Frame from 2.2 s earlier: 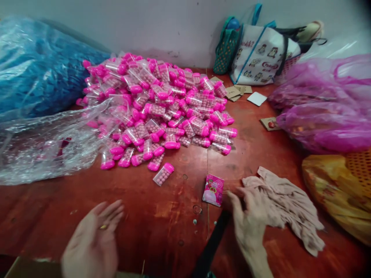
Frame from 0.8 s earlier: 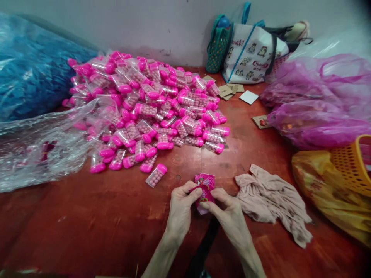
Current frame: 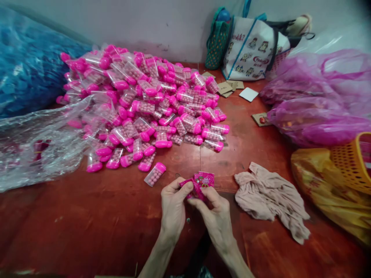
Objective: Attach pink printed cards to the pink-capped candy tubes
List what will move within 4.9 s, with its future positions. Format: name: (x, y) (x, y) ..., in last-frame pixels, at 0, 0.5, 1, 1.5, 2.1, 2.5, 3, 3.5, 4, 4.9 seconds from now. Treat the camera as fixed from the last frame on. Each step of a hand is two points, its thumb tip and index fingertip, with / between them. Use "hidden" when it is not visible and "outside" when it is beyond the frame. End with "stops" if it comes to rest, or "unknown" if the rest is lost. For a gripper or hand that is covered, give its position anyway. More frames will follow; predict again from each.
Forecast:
pink printed card sleeve: (193, 189) (190, 187) (188, 192) (149, 189) (132, 189) (141, 185) (150, 185) (155, 186) (154, 184) (158, 188)
pink-capped candy tube: (155, 174) (155, 174) (155, 174) (155, 174) (164, 179) (171, 190) (171, 199) (173, 200) (174, 197) (180, 204)
left hand: (193, 184)/(192, 190) (195, 188)/(185, 178) (188, 190)/(189, 192) (144, 181)/(140, 181) (121, 183)/(121, 184) (132, 181)/(131, 181) (147, 178)/(148, 177) (152, 178)/(152, 178) (155, 182)/(153, 180) (159, 183)/(163, 183)
right hand: (193, 199)/(194, 201) (199, 192)/(193, 199) (195, 198)/(194, 208) (187, 178)/(182, 180) (164, 181)/(162, 171) (169, 192)/(173, 177) (169, 203)/(168, 185) (176, 201)/(170, 186) (177, 196)/(172, 184) (182, 203)/(175, 193)

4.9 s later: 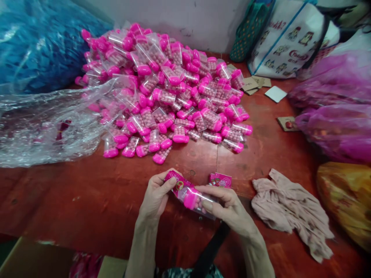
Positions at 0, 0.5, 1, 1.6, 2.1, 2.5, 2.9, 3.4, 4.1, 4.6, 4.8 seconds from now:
pink printed card sleeve: (177, 184) (176, 183) (173, 182) (173, 188) (180, 171) (184, 170) (185, 168) (189, 168) (191, 167) (185, 167) (180, 166)
pink-capped candy tube: (199, 203) (196, 197) (193, 193) (195, 202) (194, 194) (197, 189) (196, 187) (198, 186) (199, 184) (195, 185) (191, 184)
left hand: (178, 179)/(181, 179) (175, 177)/(179, 179) (181, 189)/(182, 183) (183, 197)/(186, 185) (184, 180)/(186, 176) (189, 178)/(191, 177) (189, 179)/(192, 175) (196, 181)/(197, 176) (196, 181)/(198, 172) (193, 178)/(195, 175) (187, 176)/(192, 174)
right hand: (202, 202)/(194, 190) (200, 197)/(193, 186) (201, 191)/(193, 182) (196, 203)/(189, 188) (193, 194)/(192, 179) (199, 191)/(199, 177) (199, 189)/(198, 175) (201, 189)/(202, 173) (201, 190)/(205, 171) (197, 188)/(199, 178) (188, 189)/(187, 188)

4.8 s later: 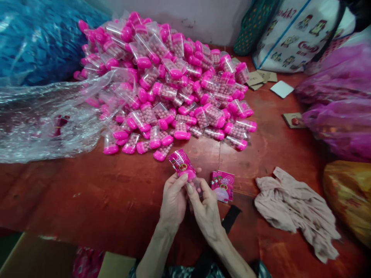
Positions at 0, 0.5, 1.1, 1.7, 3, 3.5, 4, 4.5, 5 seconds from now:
pink printed card sleeve: (181, 164) (185, 167) (187, 166) (193, 162) (236, 178) (240, 182) (228, 169) (231, 170) (229, 174)
pink-capped candy tube: (193, 182) (194, 187) (194, 186) (194, 183) (214, 194) (218, 196) (212, 185) stops
left hand: (189, 174)/(193, 172) (196, 178)/(202, 176) (196, 177)/(206, 177) (196, 180)/(204, 179) (219, 198)/(216, 200) (223, 199)/(219, 201) (215, 185)/(212, 188) (215, 186)/(212, 188) (216, 186)/(213, 180)
right hand: (189, 187)/(188, 186) (191, 192)/(187, 191) (192, 189)/(189, 191) (212, 187)/(211, 176) (216, 189)/(215, 187) (222, 183)/(220, 183) (231, 181)/(222, 184) (220, 183)/(218, 177) (213, 183)/(208, 185)

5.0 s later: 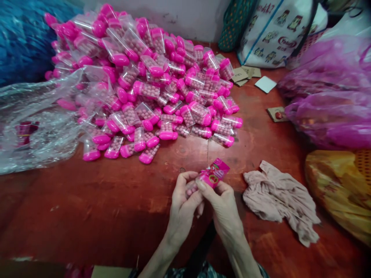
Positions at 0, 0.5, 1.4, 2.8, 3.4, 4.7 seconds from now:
pink printed card sleeve: (214, 173) (188, 159) (186, 174) hidden hidden hidden
pink-capped candy tube: (197, 185) (188, 177) (191, 187) hidden hidden hidden
pink printed card sleeve: (210, 182) (210, 182) (210, 182) (210, 182) (213, 184) (210, 191)
right hand: (199, 183)/(194, 186) (186, 189)/(184, 181) (193, 194)/(189, 200) (254, 188)/(253, 190) (221, 181)/(217, 186) (206, 193)/(202, 204)

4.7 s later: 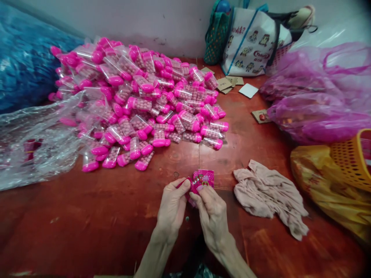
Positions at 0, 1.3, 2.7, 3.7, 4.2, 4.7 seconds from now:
pink printed card sleeve: (195, 189) (164, 194) (138, 181) (140, 180) (145, 183) (150, 186)
pink-capped candy tube: (144, 161) (144, 161) (170, 183) (172, 181) (164, 191) (169, 194)
left hand: (194, 182)/(191, 185) (159, 184)/(161, 187) (129, 177)/(129, 176) (131, 175)/(132, 176) (140, 176)/(143, 175) (147, 179)/(152, 174)
right hand: (196, 193)/(193, 204) (172, 189)/(168, 198) (167, 180)/(169, 178) (169, 187)/(171, 172) (161, 199)/(160, 179) (167, 202)/(163, 184)

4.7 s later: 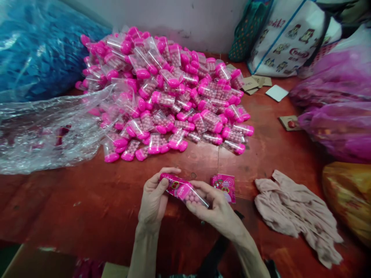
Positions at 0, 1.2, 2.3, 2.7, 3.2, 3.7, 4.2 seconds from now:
pink printed card sleeve: (173, 185) (171, 171) (176, 171) (177, 170) (174, 171) (177, 168) (179, 169)
pink-capped candy tube: (192, 197) (184, 189) (188, 188) (188, 187) (186, 189) (189, 184) (189, 184)
left hand: (169, 177)/(174, 173) (177, 179)/(188, 175) (187, 181)/(195, 181) (179, 175)/(191, 174) (175, 177)/(186, 174) (181, 177)/(190, 174) (185, 180)/(196, 177)
right hand: (189, 205)/(185, 185) (184, 195)/(183, 178) (186, 192)/(184, 185) (185, 190)/(184, 185) (183, 191)/(182, 187) (185, 188)/(185, 185) (189, 188)/(188, 186)

